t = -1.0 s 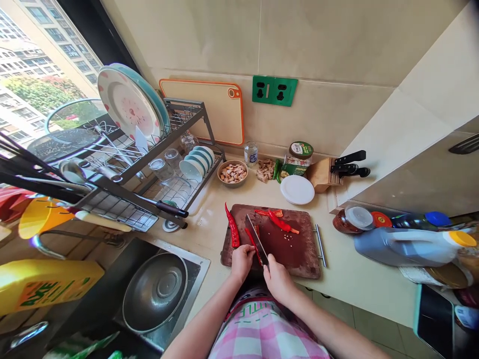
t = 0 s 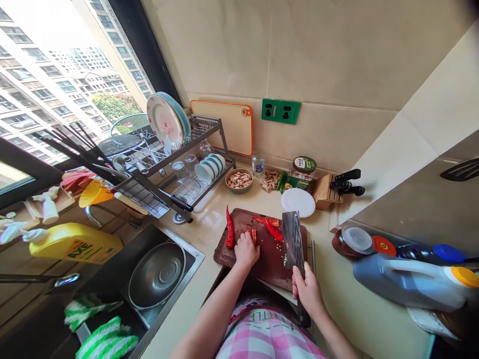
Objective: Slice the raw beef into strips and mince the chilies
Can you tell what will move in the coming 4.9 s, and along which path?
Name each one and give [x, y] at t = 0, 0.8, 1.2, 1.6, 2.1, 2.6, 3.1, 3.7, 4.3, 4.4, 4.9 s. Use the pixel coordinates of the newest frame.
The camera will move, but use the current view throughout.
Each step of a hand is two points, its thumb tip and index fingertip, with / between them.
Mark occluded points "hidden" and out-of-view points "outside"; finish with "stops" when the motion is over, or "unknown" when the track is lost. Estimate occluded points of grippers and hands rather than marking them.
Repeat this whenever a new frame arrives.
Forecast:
steel cleaver with black handle: [294, 247] [282, 261] [279, 259] [273, 257] [257, 245] [258, 245] [265, 248] [268, 260] [263, 257] [257, 255] [263, 253]
long red chili pepper: [230, 228] [232, 232] [248, 252] [250, 249] [250, 250] [249, 249] [251, 255] [251, 258] [251, 259] stops
slender red chili pepper: [253, 236] [271, 238] stops
left hand: [256, 245]/[249, 236] [237, 244]/[242, 241] [258, 256]/[260, 257] [259, 257]/[261, 255] [258, 256]/[259, 257] [257, 257]/[257, 257] [245, 252]/[245, 250] [244, 254]/[246, 251] [244, 253]/[245, 252] [244, 253]/[245, 252] [243, 257]/[244, 254]
right hand: [294, 265]/[294, 268] [290, 280]/[290, 271] [291, 280]/[288, 278] [289, 275]/[287, 277] [271, 261]/[269, 262] [274, 265]/[272, 264] [277, 266]/[275, 265] [287, 278]/[286, 282] [279, 272]/[277, 275] stops

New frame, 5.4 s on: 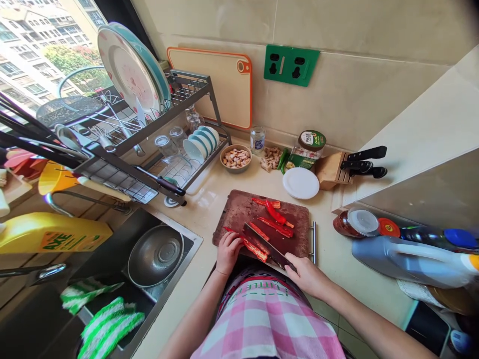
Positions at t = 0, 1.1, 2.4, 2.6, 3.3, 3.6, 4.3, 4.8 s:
steel cleaver with black handle: [269, 248] [273, 253] [279, 245] [278, 242] [269, 241] [272, 238] [278, 234] [273, 239]
long red chili pepper: [249, 245] [249, 242] [251, 233] [251, 232] [248, 231] [250, 229] stops
left hand: [242, 242]/[244, 240] [245, 238]/[244, 236] [266, 246]/[266, 248] [266, 245]/[266, 247] [261, 251]/[262, 248] [264, 246]/[266, 244] [265, 241]/[270, 239] [256, 243]/[259, 239]
right hand: [286, 265]/[286, 270] [294, 271]/[296, 277] [293, 259]/[291, 261] [291, 256]/[290, 259] [280, 255]/[281, 257] [282, 253]/[285, 255] [291, 248]/[292, 250] [287, 253]/[287, 255]

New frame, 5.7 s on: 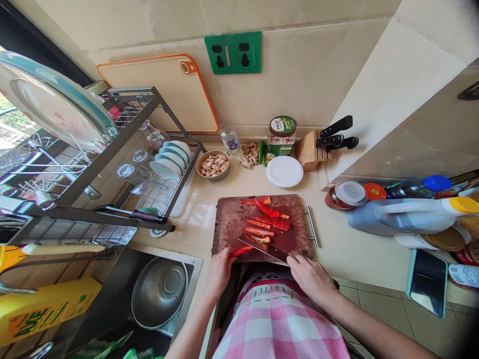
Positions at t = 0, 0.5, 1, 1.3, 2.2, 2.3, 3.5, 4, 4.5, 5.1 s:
steel cleaver with black handle: [266, 250] [264, 251] [265, 245] [264, 245] [314, 243] [317, 252] hidden outside [300, 310] [272, 201]
long red chili pepper: [239, 252] [242, 260] [262, 264] [265, 265] [255, 226] stops
pale chili core scrap: [263, 239] [263, 239] [263, 239] [263, 239] hidden hidden outside hidden hidden hidden
left hand: [233, 255]/[235, 253] [236, 266]/[239, 263] [253, 274]/[257, 272] [253, 278]/[256, 274] [249, 228]/[248, 223] [264, 244]/[265, 243] outside unknown
right hand: [295, 266]/[291, 265] [295, 267]/[291, 268] [293, 260]/[292, 263] [292, 259]/[290, 260] [325, 264]/[330, 273] [330, 277]/[335, 287] unknown

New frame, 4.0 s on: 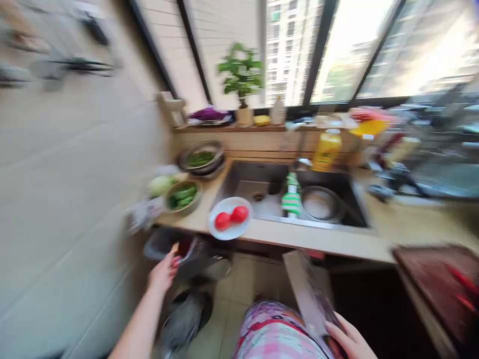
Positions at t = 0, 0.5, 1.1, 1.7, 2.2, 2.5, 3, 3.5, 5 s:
steel cleaver with black handle: [309, 296] [432, 343] outside outside outside outside [477, 272] [455, 282] [453, 297]
bunch of red chili strips: [466, 289] [466, 289] [466, 289] [443, 281] [436, 281] [417, 276] stops
right hand: [319, 317]/[316, 326] outside outside outside outside outside outside outside outside

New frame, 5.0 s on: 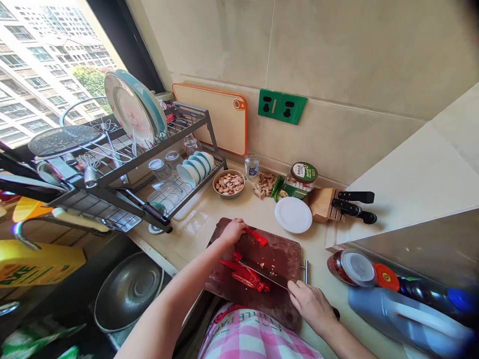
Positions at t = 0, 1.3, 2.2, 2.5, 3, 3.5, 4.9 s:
steel cleaver with black handle: [266, 276] [262, 242] [250, 275] [249, 274] [246, 272] [244, 273] [260, 269]
left hand: [246, 231]/[248, 233] [240, 226]/[243, 221] [232, 270]/[236, 267] [232, 270]/[235, 268] [231, 269]/[235, 268] [229, 269]/[235, 269] [245, 243]/[251, 243]
right hand: [296, 290]/[293, 294] [281, 259]/[282, 260] [271, 297]/[272, 300] [268, 295]/[270, 300] [263, 293]/[265, 295] [261, 293]/[263, 294] [276, 295]/[277, 301]

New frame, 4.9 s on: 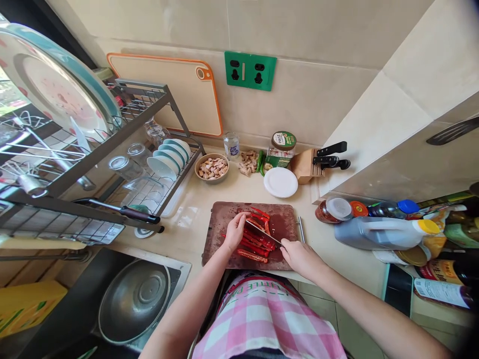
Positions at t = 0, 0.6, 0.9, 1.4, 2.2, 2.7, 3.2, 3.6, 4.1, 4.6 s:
steel cleaver with black handle: [264, 233] [264, 239] [264, 241] [268, 239] [268, 243] [298, 250] [273, 228] [283, 236] [268, 226] [263, 222]
bunch of red chili strips: [256, 238] [256, 238] [256, 238] [256, 238] [255, 231] [258, 230] [253, 230] [254, 230] [249, 231] [248, 229]
left hand: [245, 216]/[250, 215] [247, 217]/[253, 219] [247, 220]/[252, 223] [246, 208]/[250, 203] [258, 221]/[270, 221] [254, 247]/[260, 219] [257, 232]/[251, 217] [260, 248]/[262, 219] [255, 244]/[253, 224] [252, 239]/[254, 228]
right hand: [283, 248]/[284, 252] [283, 253]/[283, 257] [282, 255]/[283, 258] [292, 256]/[293, 260] [293, 247]/[293, 248] [299, 264]/[295, 267] [279, 248]/[278, 252] [283, 258]/[282, 266] [272, 247]/[270, 252] [271, 246]/[270, 248]

